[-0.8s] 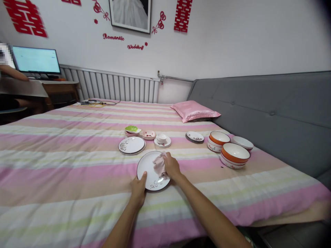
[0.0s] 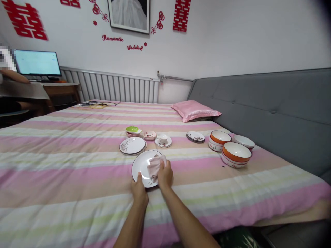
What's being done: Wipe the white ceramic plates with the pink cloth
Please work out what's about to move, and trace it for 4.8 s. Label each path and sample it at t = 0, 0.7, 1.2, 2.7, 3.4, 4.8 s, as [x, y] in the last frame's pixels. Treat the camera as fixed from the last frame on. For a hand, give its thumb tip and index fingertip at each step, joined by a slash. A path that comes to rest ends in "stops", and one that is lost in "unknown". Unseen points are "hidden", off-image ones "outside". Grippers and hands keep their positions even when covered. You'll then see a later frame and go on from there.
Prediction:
white floral ceramic plate: [149, 169] [156, 161] [161, 153] [162, 152] [153, 147] [152, 148]
pink cloth: [156, 167] [163, 159] [166, 147] [167, 148] [161, 151] [163, 151]
left hand: [140, 172]/[141, 171] [148, 164]/[151, 161] [153, 144]/[154, 146] [154, 147]/[155, 144] [142, 149]/[145, 144] [142, 149]/[144, 144]
right hand: [164, 160]/[162, 163] [168, 152]/[166, 153] [168, 140]/[167, 141] [166, 143]/[167, 143] [161, 148]/[163, 145] [163, 145]/[162, 149]

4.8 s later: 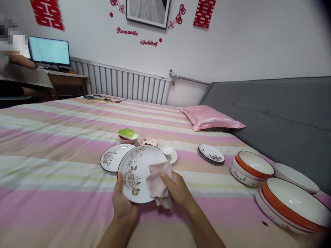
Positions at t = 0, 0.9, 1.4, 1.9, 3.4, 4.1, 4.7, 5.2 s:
white floral ceramic plate: [143, 174] [167, 203] [155, 182] [145, 169] [163, 182] [166, 186] [172, 195] [159, 179]
pink cloth: [160, 183] [173, 186] [167, 179] hidden [177, 168] [175, 169] [164, 170] [156, 194]
left hand: [124, 174]/[131, 163] [156, 180]/[163, 176] [137, 175]/[144, 167] [132, 176]/[138, 165] [151, 175]/[156, 171] [155, 177]/[162, 175] [158, 181]/[169, 180] [147, 174]/[158, 174]
right hand: [163, 173]/[160, 177] [172, 169]/[170, 171] [173, 165]/[171, 166] unknown

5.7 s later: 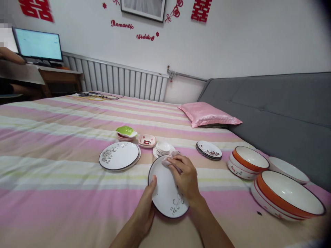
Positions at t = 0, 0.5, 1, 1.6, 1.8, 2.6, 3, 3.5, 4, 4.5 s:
white floral ceramic plate: [169, 187] [166, 180] [155, 172] [172, 193] [173, 197] [151, 170] [166, 173] [164, 174] [157, 168] [161, 173]
pink cloth: [170, 161] [159, 186] [172, 168] [175, 160] hidden hidden hidden [177, 153] [187, 163] hidden
left hand: [157, 176]/[163, 174] [147, 173]/[162, 171] [142, 169]/[149, 164] [156, 176]/[165, 175] [157, 177]/[167, 177] [137, 172]/[141, 164] [149, 175]/[155, 169] [160, 177]/[156, 170] [154, 174]/[151, 168] [157, 176]/[154, 170]
right hand: [172, 165]/[167, 159] [159, 193]/[150, 188] [176, 173]/[169, 171] [178, 164]/[173, 158] [178, 167]/[172, 165] [171, 164]/[172, 153] [180, 160]/[180, 148] [180, 158]/[175, 152] [191, 152]/[192, 147] unknown

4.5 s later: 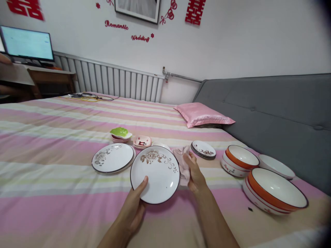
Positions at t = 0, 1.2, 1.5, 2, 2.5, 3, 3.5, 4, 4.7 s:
white floral ceramic plate: [155, 174] [162, 184] [160, 183] [165, 199] [166, 222] [162, 200] [148, 179] [139, 172] [155, 188]
pink cloth: hidden [176, 167] [175, 168] [174, 185] [171, 204] [170, 187] [161, 175] [153, 184] [167, 179]
left hand: [150, 177]/[148, 171] [154, 179]/[155, 176] [152, 178]/[153, 175] [153, 185]/[158, 184] [152, 202]/[162, 202] [148, 190]/[155, 183] [134, 182]/[137, 171] [132, 183]/[134, 171] [142, 173]/[146, 174]

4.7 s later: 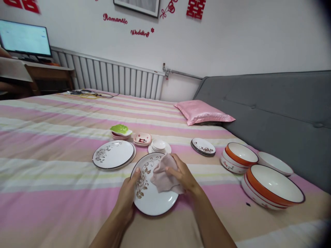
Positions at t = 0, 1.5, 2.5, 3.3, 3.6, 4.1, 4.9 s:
white floral ceramic plate: [155, 184] [154, 165] [139, 167] [162, 185] [150, 166] [153, 167] [162, 175]
pink cloth: [167, 175] [168, 173] [156, 179] [175, 173] [167, 171] [191, 155] [167, 155]
left hand: [142, 169]/[146, 171] [137, 168]/[143, 162] [125, 168]/[126, 161] [153, 187]/[152, 182] [150, 177]/[145, 168] [154, 181]/[149, 170] [166, 192]/[164, 179]
right hand: [166, 166]/[165, 156] [168, 157]/[169, 156] [155, 166]/[157, 160] [172, 160]/[170, 160] [166, 159]/[164, 156] [192, 151]/[197, 147] [170, 161]/[165, 150]

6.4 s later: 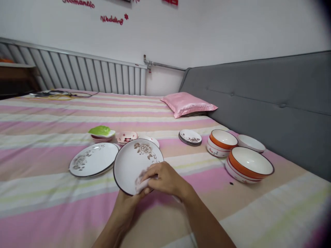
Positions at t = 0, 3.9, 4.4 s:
white floral ceramic plate: [139, 167] [192, 134] [192, 134]
pink cloth: [143, 182] [152, 174] [148, 174]
left hand: [151, 183]/[143, 166] [84, 173]/[72, 181] [90, 173]/[86, 177]
right hand: [151, 181]/[137, 182] [154, 155]/[148, 155] [150, 155]/[146, 153]

